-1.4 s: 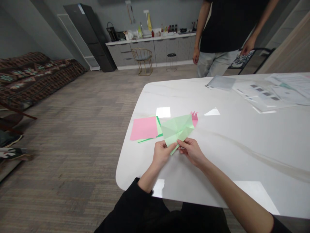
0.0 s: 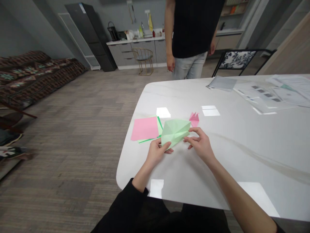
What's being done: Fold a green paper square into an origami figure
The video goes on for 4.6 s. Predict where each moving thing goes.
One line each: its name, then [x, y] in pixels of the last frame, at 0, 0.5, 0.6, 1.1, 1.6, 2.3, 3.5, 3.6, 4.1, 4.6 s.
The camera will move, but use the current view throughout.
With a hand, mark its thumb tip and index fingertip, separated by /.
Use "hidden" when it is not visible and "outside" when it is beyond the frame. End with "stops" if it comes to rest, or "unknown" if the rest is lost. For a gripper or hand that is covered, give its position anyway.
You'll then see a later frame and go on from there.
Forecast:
light green origami paper: [175, 132] [177, 133] [177, 133] [177, 132] [176, 132] [171, 139] [183, 159] stops
left hand: [173, 142]/[171, 142] [172, 142]/[172, 142] [172, 142]/[172, 142] [173, 143]/[172, 144] [174, 146]/[173, 145] [174, 155]/[173, 152] [173, 145]/[169, 153] [175, 145]/[174, 152] [174, 143]/[177, 143] [171, 138]/[176, 142]
right hand: [185, 137]/[191, 130] [182, 140]/[192, 144] [182, 140]/[193, 144] [182, 139]/[188, 142] [184, 136]/[192, 135] [175, 153]/[178, 156] [190, 148]/[188, 145] [189, 149]/[186, 146] [190, 152]/[181, 146] [195, 159]/[183, 151]

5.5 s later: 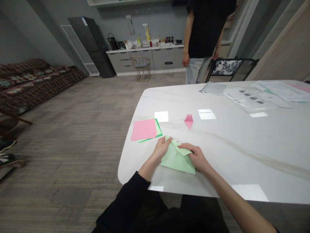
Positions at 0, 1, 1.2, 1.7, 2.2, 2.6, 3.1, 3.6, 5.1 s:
light green origami paper: [178, 157] [176, 159] [177, 160] [178, 161] [179, 162] [178, 161] [178, 162] stops
left hand: [174, 138]/[175, 141] [177, 138]/[166, 143] [179, 139]/[169, 145] [177, 139]/[176, 142] [176, 139]/[176, 142] [177, 139]/[176, 141] [176, 138]/[175, 139] [172, 135]/[173, 138] [177, 141]/[177, 142]
right hand: [190, 156]/[178, 149] [183, 144]/[181, 148] [179, 146]/[182, 152] [178, 148]/[181, 153] [178, 148]/[181, 153] [178, 148]/[181, 153] [178, 149]/[180, 153] [177, 150]/[182, 154] [177, 144]/[178, 148]

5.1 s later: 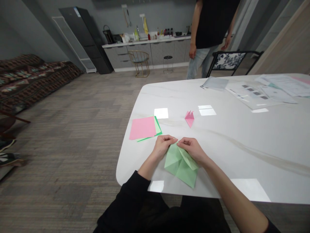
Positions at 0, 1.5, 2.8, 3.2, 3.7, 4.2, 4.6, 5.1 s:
light green origami paper: [181, 163] [180, 153] [181, 151] [182, 154] [189, 165] [185, 163] [186, 160] [184, 155]
left hand: [177, 140]/[177, 141] [176, 145]/[176, 144] [176, 134]/[182, 130] [178, 135]/[181, 137] [184, 144]/[180, 145] [181, 144]/[180, 144] [178, 151]/[183, 147] [179, 146]/[177, 144]
right hand: [178, 144]/[179, 147] [183, 142]/[179, 141] [184, 137]/[183, 137] [181, 139]/[180, 140] [182, 138]/[182, 140] [181, 141]/[184, 144] [184, 139]/[190, 144] [183, 139]/[185, 144]

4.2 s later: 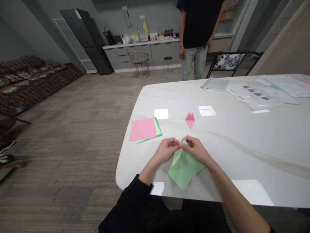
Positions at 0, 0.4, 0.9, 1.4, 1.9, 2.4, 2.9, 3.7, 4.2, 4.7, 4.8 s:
light green origami paper: [185, 166] [186, 162] [184, 157] [177, 157] [178, 156] [175, 157] [172, 158] [182, 165] [182, 164] [184, 163] [184, 163]
left hand: [181, 146]/[180, 146] [178, 154]/[183, 150] [179, 148]/[177, 146] [177, 144]/[176, 143] [178, 145]/[179, 140] [177, 143]/[178, 142] [176, 142]/[176, 142] [179, 145]/[179, 147] stops
right hand: [181, 143]/[184, 146] [184, 141]/[190, 146] [183, 141]/[185, 146] [181, 143]/[182, 143] [186, 139]/[185, 144] [184, 141]/[183, 145] [183, 143]/[182, 144] [180, 144]/[181, 146] [180, 143]/[180, 145] stops

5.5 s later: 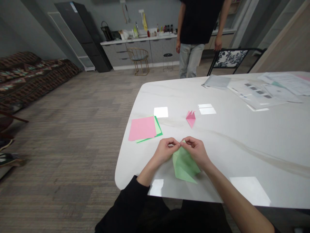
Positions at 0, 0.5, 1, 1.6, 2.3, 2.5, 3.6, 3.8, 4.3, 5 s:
light green origami paper: [185, 163] [185, 163] [187, 157] [179, 157] [176, 155] [175, 157] [180, 160] [179, 160] [182, 145] [181, 153]
left hand: [182, 145]/[180, 148] [182, 146]/[180, 148] [179, 146]/[182, 144] [178, 143]/[178, 141] [178, 142]/[176, 143] [179, 143]/[178, 144] [180, 145]/[177, 147] [179, 145]/[175, 148] [172, 138]/[170, 141] [177, 146]/[182, 146]
right hand: [182, 143]/[182, 145] [187, 138]/[187, 140] [187, 138]/[188, 140] [186, 140]/[185, 143] [185, 141]/[186, 144] [184, 142]/[185, 146] [182, 144]/[183, 147] [184, 142]/[186, 145] stops

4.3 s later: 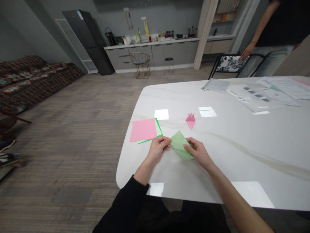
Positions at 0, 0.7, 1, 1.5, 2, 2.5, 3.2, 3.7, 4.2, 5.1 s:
light green origami paper: [181, 146] [181, 154] [180, 147] [176, 148] [174, 151] [174, 151] [175, 154] [174, 155] [172, 158] [181, 161]
left hand: [172, 140]/[170, 142] [177, 147]/[182, 147] [173, 138]/[178, 143] [171, 137]/[175, 136] [168, 135]/[176, 138] [173, 135]/[177, 140] [173, 136]/[175, 139] [172, 135]/[175, 139] [174, 136]/[178, 138] [177, 139]/[180, 141]
right hand: [185, 145]/[184, 145] [185, 144]/[186, 146] [185, 145]/[183, 140] [183, 147]/[177, 138] [183, 154]/[171, 143] [183, 154]/[171, 144] [180, 153]/[169, 145] [179, 154]/[169, 145] [182, 146]/[174, 145] [177, 149]/[176, 153]

